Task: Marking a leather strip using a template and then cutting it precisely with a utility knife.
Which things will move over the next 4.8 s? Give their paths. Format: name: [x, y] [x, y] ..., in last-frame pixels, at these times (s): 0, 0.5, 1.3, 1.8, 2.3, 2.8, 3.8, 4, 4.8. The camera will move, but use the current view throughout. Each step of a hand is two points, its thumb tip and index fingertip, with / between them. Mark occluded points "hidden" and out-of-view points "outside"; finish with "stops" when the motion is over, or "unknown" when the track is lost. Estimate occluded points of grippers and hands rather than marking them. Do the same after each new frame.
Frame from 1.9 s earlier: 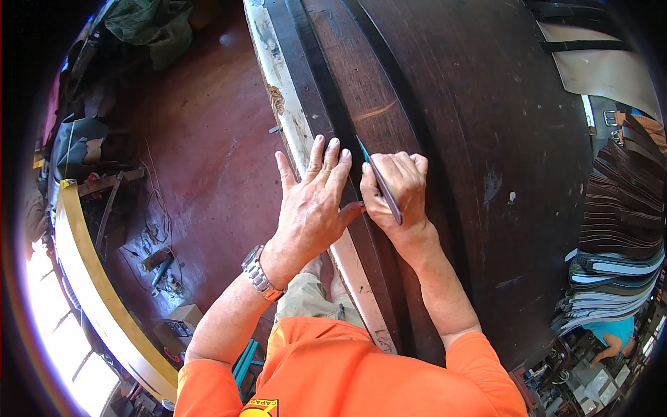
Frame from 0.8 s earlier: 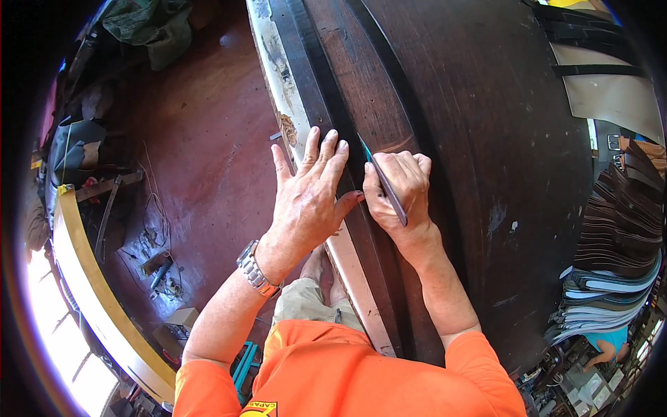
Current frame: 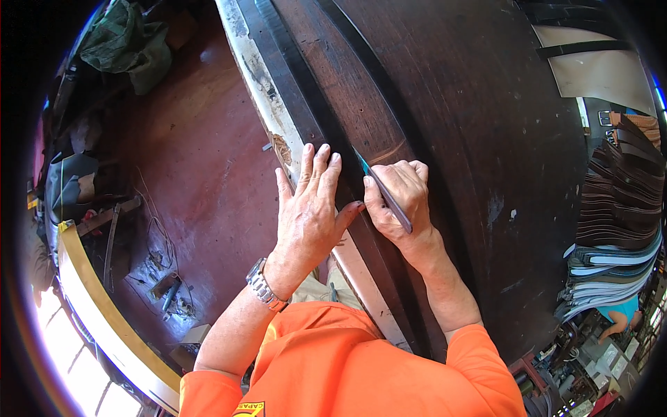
utility knife with teal band: [385, 193] [392, 206] [387, 199] [378, 182] [379, 186] [373, 178] [379, 188] [380, 188] [369, 160]
right hand: [369, 179]/[373, 178] [375, 190]/[379, 189] [369, 183]/[374, 180] [361, 167]/[365, 165] [362, 171]/[366, 166] [356, 161]/[360, 156] [363, 172]/[367, 167] [363, 171]/[367, 166] [353, 145]/[356, 142]

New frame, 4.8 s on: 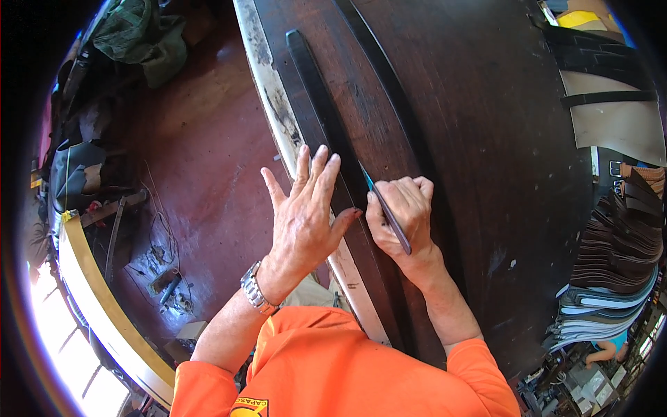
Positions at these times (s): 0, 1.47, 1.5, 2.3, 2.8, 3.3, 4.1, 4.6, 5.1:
utility knife with teal band: [387, 211] [382, 204] [383, 203] [395, 229] [397, 234] [392, 226] [385, 207] [382, 194] [382, 196]
left hand: [352, 215]/[336, 162] [348, 212]/[336, 154] [349, 213]/[337, 154] [360, 236]/[348, 180] [363, 237]/[347, 181] [359, 239]/[348, 181] [349, 206]/[334, 153] [348, 203]/[335, 148] [350, 209]/[337, 157]
right hand: [372, 194]/[376, 191] [368, 187]/[372, 188] [369, 188]/[373, 188] [378, 211]/[382, 208] [381, 218]/[386, 215] [377, 210]/[381, 206] [370, 191]/[374, 188] [365, 177]/[369, 174] [366, 181]/[370, 178]

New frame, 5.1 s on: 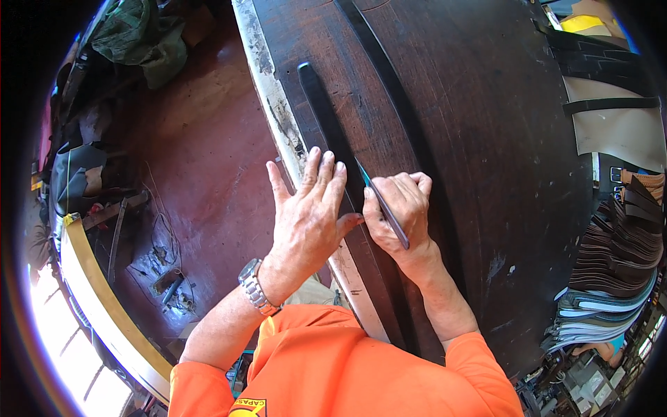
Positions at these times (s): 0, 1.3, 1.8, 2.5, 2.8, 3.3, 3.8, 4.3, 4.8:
utility knife with teal band: [385, 206] [387, 220] [378, 195] [384, 216] [391, 228] [388, 220] [381, 203] [379, 196] [373, 177]
left hand: [353, 218]/[341, 167] [356, 221]/[341, 171] [354, 224]/[344, 173] [358, 224]/[341, 162] [364, 240]/[350, 178] [359, 231]/[351, 180] [348, 201]/[336, 150] stops
right hand: [369, 191]/[374, 188] [372, 204]/[376, 200] [363, 177]/[367, 175] [371, 202]/[376, 198] [377, 213]/[382, 209] [372, 201]/[376, 198] [367, 186]/[371, 185] [363, 177]/[367, 175] [355, 157]/[359, 156]

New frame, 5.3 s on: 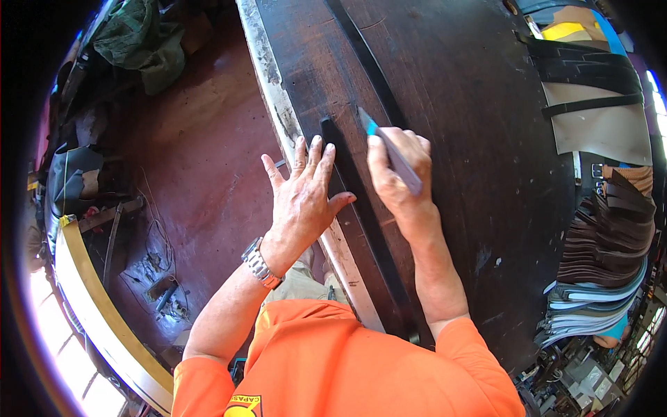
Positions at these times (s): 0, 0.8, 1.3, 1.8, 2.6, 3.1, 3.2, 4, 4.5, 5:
utility knife with teal band: [392, 153] [403, 260] [403, 263] [401, 262] [393, 240] [396, 246] [395, 244] [386, 221] [375, 186] [380, 196]
left hand: [348, 197]/[329, 147] [368, 237]/[344, 188] unknown
right hand: [372, 141]/[374, 144] [391, 248]/[394, 246] [391, 252]/[394, 248] [390, 251]/[393, 248] [381, 226]/[384, 225] [384, 231]/[387, 232] [383, 230]/[386, 230] [375, 206]/[377, 206] [363, 172]/[366, 172] [366, 179]/[370, 181]

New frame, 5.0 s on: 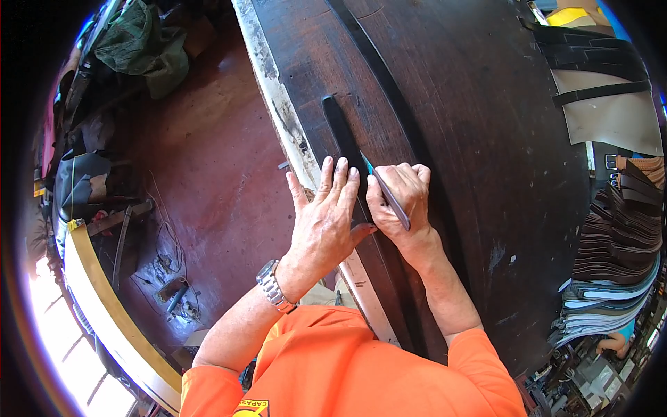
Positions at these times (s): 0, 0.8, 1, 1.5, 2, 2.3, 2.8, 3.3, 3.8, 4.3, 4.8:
utility knife with teal band: [387, 194] [370, 156] [364, 137] [466, 193] [371, 234] [376, 232] [373, 219] [365, 240] [372, 246] [406, 280] [436, 309]
black leather strip with tapered tip: [379, 238] [379, 238] [379, 238] [371, 234] [357, 221] [362, 211] [363, 204] [360, 212] [364, 215] [367, 250] [367, 250]
left hand: [367, 227]/[353, 170] [367, 230]/[356, 173] [369, 230]/[357, 171] [357, 223]/[356, 183] [343, 208]/[346, 170] [336, 201]/[339, 161] [334, 193]/[335, 153] [334, 183]/[336, 143] [332, 177]/[336, 137] [361, 231]/[352, 182] [367, 274]/[339, 236]
right hand: [372, 177]/[376, 179] [355, 140]/[361, 144] [348, 122]/[354, 127] [457, 171]/[453, 162] [387, 227]/[376, 198] [397, 222]/[382, 197] [396, 213]/[379, 188] [387, 233]/[367, 206] [397, 237]/[378, 211] [436, 271]/[444, 253] [429, 300]/[430, 295]

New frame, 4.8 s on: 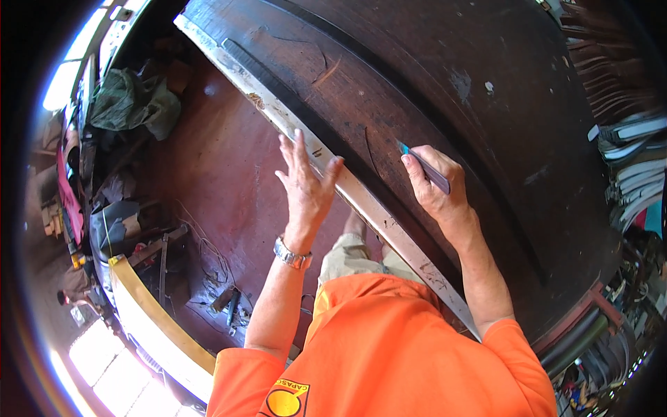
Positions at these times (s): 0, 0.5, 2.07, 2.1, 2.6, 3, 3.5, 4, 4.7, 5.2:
utility knife with teal band: [425, 168] [388, 174] [381, 167] [381, 167] [371, 151] [361, 141] [357, 135] [333, 111] [370, 102] [362, 144]
right hand: [407, 154]/[410, 153] [369, 166]/[374, 159] [363, 157]/[370, 156] [363, 157]/[370, 156] [352, 143]/[359, 143] [343, 133]/[351, 134] [338, 127]/[345, 129] [315, 105]/[322, 107] [352, 93]/[348, 87] [363, 120]/[341, 113]

